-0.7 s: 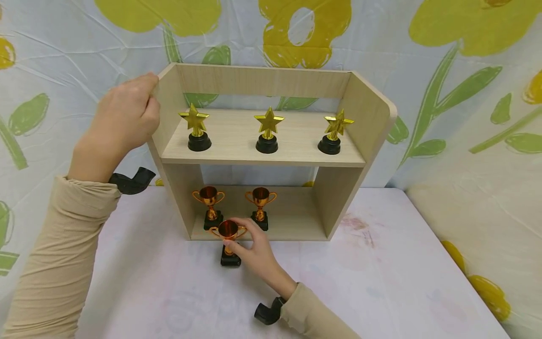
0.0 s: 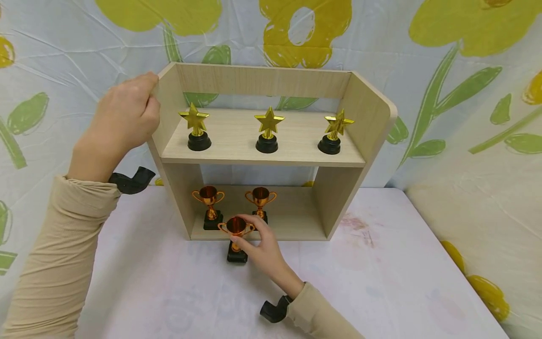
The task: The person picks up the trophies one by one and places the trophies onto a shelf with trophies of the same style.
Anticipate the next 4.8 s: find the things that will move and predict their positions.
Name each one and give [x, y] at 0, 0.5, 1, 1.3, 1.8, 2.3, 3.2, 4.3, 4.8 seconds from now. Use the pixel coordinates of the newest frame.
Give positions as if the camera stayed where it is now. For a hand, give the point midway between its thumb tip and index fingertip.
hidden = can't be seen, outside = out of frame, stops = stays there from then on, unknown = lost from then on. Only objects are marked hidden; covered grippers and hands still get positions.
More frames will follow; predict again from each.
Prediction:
bronze cup trophy with black base: [237, 239] [243, 238] [249, 237] [253, 237] [260, 236] [269, 237] [288, 228] [299, 215] [302, 215]
right hand: [244, 227] [249, 226] [255, 225] [261, 224] [269, 224] [278, 224] [299, 215] [312, 202] [315, 201]

